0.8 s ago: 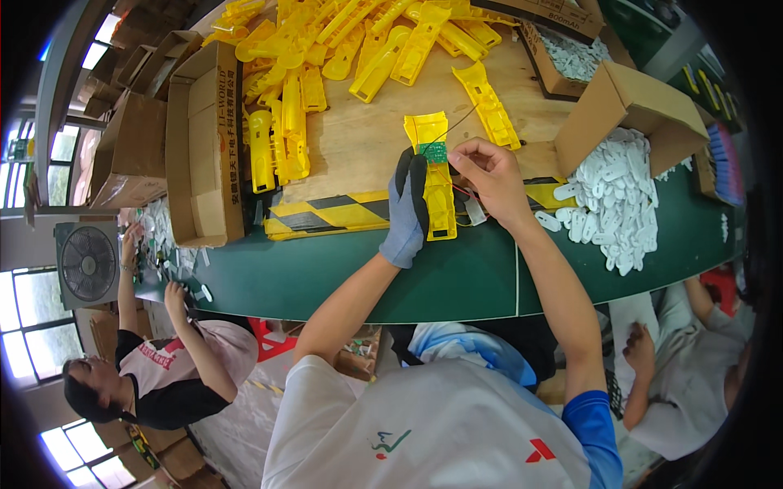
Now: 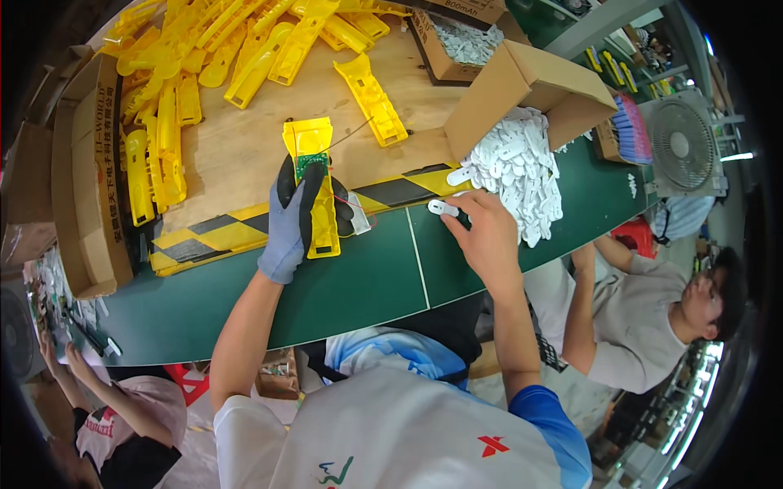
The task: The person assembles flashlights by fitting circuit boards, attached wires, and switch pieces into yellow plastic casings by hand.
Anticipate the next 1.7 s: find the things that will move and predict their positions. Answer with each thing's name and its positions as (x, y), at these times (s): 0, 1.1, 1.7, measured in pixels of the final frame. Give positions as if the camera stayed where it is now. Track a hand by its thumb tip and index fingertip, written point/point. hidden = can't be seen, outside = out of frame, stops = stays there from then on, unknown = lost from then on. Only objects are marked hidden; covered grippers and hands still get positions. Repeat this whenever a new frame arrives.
yellow plastic flashlight casing: (316, 188) (327, 173) (319, 184)
green circuit board with wires: (312, 166) (330, 163) (315, 166)
white plastic switch piece: (443, 209) (341, 159) (327, 161)
left hand: (317, 165)/(326, 162) (323, 170)/(317, 148) (318, 172)/(296, 142)
right hand: (451, 210)/(457, 201) (347, 174)/(345, 163) (331, 183)/(325, 149)

